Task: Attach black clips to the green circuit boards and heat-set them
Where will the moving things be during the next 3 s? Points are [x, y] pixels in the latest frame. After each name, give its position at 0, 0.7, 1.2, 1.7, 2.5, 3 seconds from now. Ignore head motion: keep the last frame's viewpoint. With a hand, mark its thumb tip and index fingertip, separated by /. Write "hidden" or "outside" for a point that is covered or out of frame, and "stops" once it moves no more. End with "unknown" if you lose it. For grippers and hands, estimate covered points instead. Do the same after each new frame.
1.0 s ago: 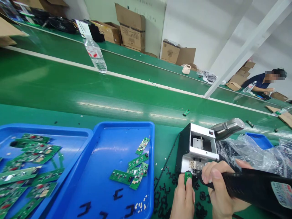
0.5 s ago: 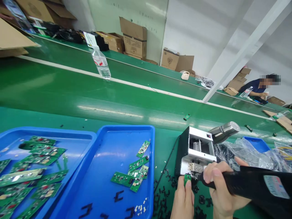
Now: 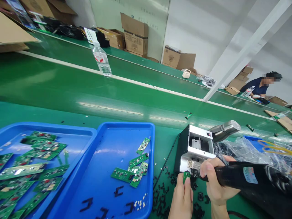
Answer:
green circuit board: [187, 176] [187, 177] [186, 177] [187, 182] [67, 205] [86, 196]
black electric screwdriver: [244, 177] [244, 182] [244, 185] [245, 188] [218, 161] [218, 161]
left hand: [190, 179]/[187, 176] [190, 180]/[186, 177] [192, 182]/[188, 179] [188, 182]/[188, 180] [70, 208]/[70, 203] [92, 204]/[84, 200]
right hand: [207, 163]/[216, 160] [207, 166]/[206, 178] unknown

